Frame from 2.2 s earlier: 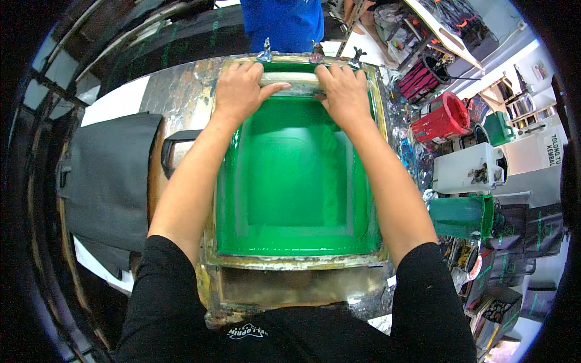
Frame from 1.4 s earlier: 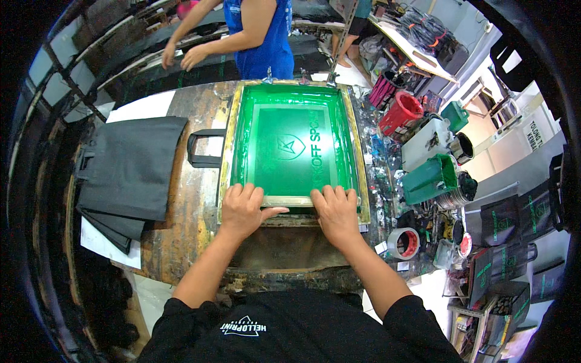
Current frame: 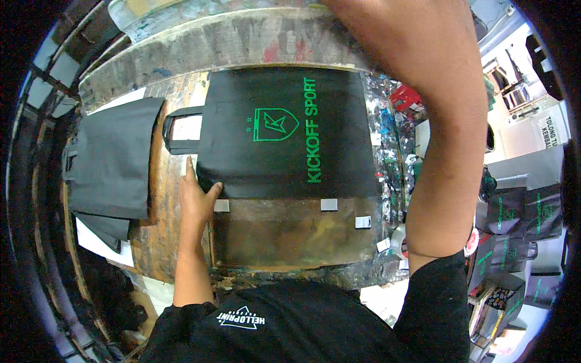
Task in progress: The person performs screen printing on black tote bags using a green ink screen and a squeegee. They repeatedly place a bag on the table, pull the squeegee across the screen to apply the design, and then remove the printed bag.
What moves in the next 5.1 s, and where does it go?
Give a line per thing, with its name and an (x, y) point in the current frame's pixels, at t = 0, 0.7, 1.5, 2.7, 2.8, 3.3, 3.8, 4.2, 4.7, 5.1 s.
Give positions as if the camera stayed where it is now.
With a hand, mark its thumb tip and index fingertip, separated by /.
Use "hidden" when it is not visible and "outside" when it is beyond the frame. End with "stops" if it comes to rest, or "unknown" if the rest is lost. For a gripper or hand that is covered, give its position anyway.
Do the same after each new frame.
wooden squeegee: (245, 7) outside outside outside outside outside (255, 58) (281, 160) (284, 185) (270, 104)
wooden screen frame with green ink: (259, 44) (232, 51) (292, 39) (278, 57) (281, 60) (259, 48) (279, 102) (280, 118) (282, 118) (281, 124)
black tote bag: (286, 132) (169, 139) hidden hidden hidden hidden hidden hidden hidden hidden
black tote bag: (111, 159) (111, 159) (111, 183) (267, 125) (281, 127) (285, 129) (182, 133) stops
left hand: (213, 184)/(186, 156) (89, 142)/(73, 130) (145, 204)/(123, 188) (308, 174)/(313, 153) (322, 178)/(328, 157) (330, 195)/(336, 175) (165, 173)/(140, 114) (235, 216)/(206, 188) (241, 227)/(199, 190) (239, 233)/(198, 196)
right hand: outside outside outside outside outside outside (303, 64)/(350, 47) (326, 174)/(319, 146) (319, 201)/(312, 175) (303, 121)/(299, 94)

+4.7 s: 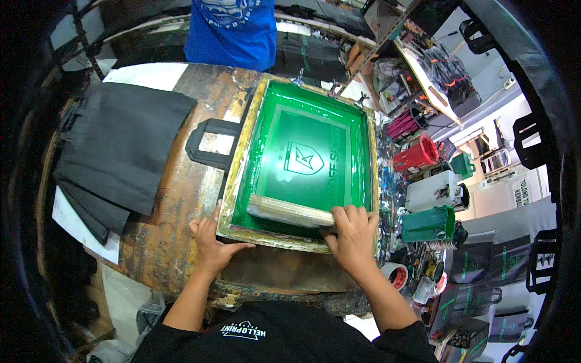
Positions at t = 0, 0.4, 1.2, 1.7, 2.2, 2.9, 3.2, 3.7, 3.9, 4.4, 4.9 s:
wooden squeegee: (304, 215) (302, 142) (308, 97) (309, 106) (301, 187) (300, 234) (305, 232) (361, 116) (366, 85) (370, 53) (366, 69)
wooden screen frame with green ink: (307, 156) (302, 161) (307, 160) (307, 160) (307, 160) (307, 160) (311, 163) (323, 140) (321, 112) (307, 90) (322, 96)
black tote bag: (213, 143) (213, 143) (213, 143) (213, 143) (213, 143) (213, 143) (213, 143) (213, 143) (303, 176) (290, 156) hidden
left hand: (252, 247)/(218, 202) (247, 252)/(215, 208) (260, 179)/(240, 127) (305, 108)/(284, 97) (299, 193)/(273, 181) (234, 246)/(216, 214) (227, 246)/(203, 219) (236, 170)/(198, 133) (237, 214)/(213, 185) (200, 151)/(199, 134) (121, 150)/(105, 131)
right hand: (330, 234)/(333, 211) (324, 164)/(330, 140) (326, 111)/(329, 91) (325, 123)/(328, 105) (328, 198)/(327, 186) (313, 257)/(322, 235) (312, 254)/(336, 229) (383, 133)/(415, 119) (396, 102)/(422, 93) (414, 72)/(433, 77) (413, 87)/(430, 85)

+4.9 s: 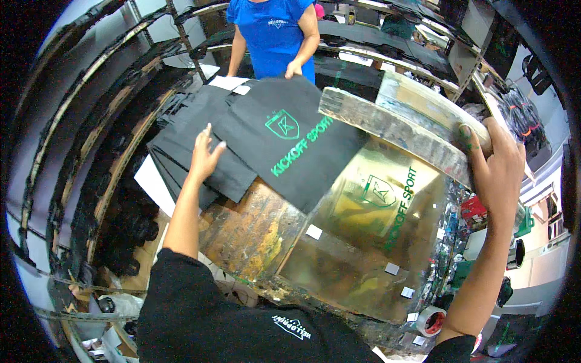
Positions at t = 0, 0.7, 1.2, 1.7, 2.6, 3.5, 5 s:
wooden squeegee: (434, 113) (430, 110) (436, 118) (453, 121) (404, 190) (377, 220) (400, 140)
wooden screen frame with green ink: (404, 136) (405, 129) (409, 142) (435, 144) (397, 175) (384, 194) (386, 196)
black tote bag: (200, 136) (211, 130) (331, 176) (323, 170) (306, 156) stops
left hand: (223, 145)/(212, 125) (201, 154)/(202, 146) (360, 233)/(366, 217) unknown
right hand: (468, 130)/(486, 128) (465, 128)/(481, 126) (455, 129)/(477, 129) (467, 116)/(485, 136) (416, 214)/(445, 200) (395, 243)/(404, 225) (411, 157)/(419, 139)

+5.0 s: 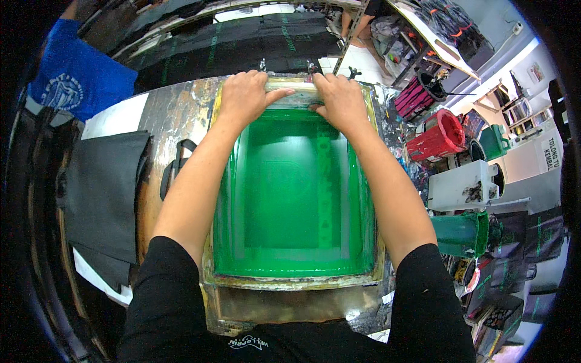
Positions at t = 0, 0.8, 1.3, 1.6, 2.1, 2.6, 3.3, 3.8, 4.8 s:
wooden squeegee: (292, 93) (291, 211) (293, 254) (297, 269) (290, 259) (300, 1) outside (313, 5) (320, 43)
wooden screen frame with green ink: (295, 180) (295, 180) (295, 180) (292, 179) (293, 174) (275, 75) (268, 56) (302, 66) (307, 83)
black tote bag: (177, 168) (177, 168) (177, 168) (177, 168) (239, 168) (292, 168) (180, 169) (138, 159) (138, 159)
left hand: (288, 92)/(259, 86) (289, 220)/(252, 211) (286, 278)/(257, 248) (236, 276)/(206, 250) (201, 270)/(155, 238) (220, 236)/(190, 211) (82, 171)/(72, 150) (125, 228)/(108, 213) (126, 231)/(122, 223)
right hand: (316, 108)/(318, 82) (328, 211)/(323, 198) (326, 261)/(328, 245) (304, 289)/(327, 264) (312, 274)/(369, 249) outside/(457, 64) outside (433, 23)/(454, 27) (424, 70)/(443, 46)

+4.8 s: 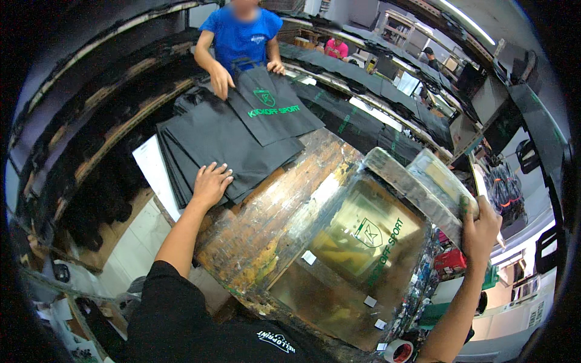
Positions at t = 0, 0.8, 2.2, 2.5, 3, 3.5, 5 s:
wooden squeegee: (442, 181) (440, 178) (445, 184) (416, 221) (368, 258) (360, 270) (390, 192)
wooden screen frame with green ink: (416, 192) (409, 193) (410, 197) (396, 216) (376, 230) (371, 234) (369, 238)
black tote bag: (227, 145) (326, 203) (317, 188) stops
left hand: (231, 179)/(228, 172) (338, 262)/(338, 242) (382, 275)/(378, 237) (357, 221)/(346, 184) (307, 272)/(297, 231) (306, 273)/(297, 233) (345, 242)/(348, 199)
right hand: (466, 204)/(476, 200) (459, 192)/(468, 200) (459, 194)/(469, 206) (429, 239)/(445, 239) (379, 282)/(392, 266) (374, 294)/(389, 277) (399, 210)/(410, 194)

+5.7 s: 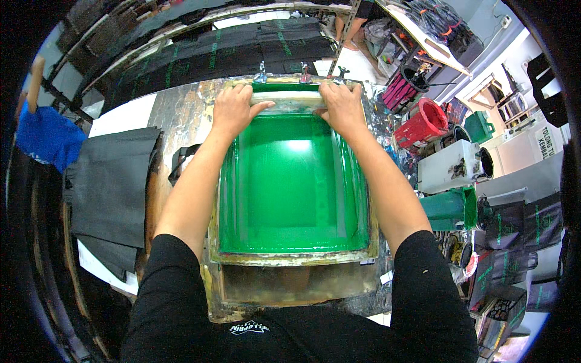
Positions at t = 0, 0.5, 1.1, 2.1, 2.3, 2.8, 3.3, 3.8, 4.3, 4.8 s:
wooden squeegee: (289, 100) (289, 160) (292, 229) (294, 249) (291, 223) (286, 80) (287, 31) (280, 50) (288, 46) (282, 54)
wooden screen frame with green ink: (292, 165) (292, 165) (292, 165) (294, 164) (293, 149) (278, 92) (275, 77) (265, 96) (296, 88) (290, 94)
black tote bag: (183, 162) (183, 162) (183, 162) (183, 162) (183, 162) (294, 172) (276, 169) (132, 209) stops
black tote bag: (111, 186) (111, 186) (111, 186) (111, 186) (111, 186) (111, 186) (111, 186) (111, 186) (117, 198) (113, 186)
left hand: (272, 103)/(247, 97) (269, 166)/(241, 162) (271, 238)/(242, 236) (227, 257)/(200, 243) (209, 242)/(172, 219) (222, 223)/(191, 202) (168, 181)/(153, 157) (95, 201)/(79, 201) (144, 225)/(129, 211) (131, 216)/(130, 202)
right hand: (322, 111)/(321, 87) (331, 168)/(329, 146) (340, 229)/(336, 218) (317, 264)/(349, 235) (328, 232)/(371, 203) (351, 47)/(409, 84) (366, 16)/(407, 67) (375, 54)/(406, 52) (397, 51)/(421, 54) (387, 58)/(423, 67)

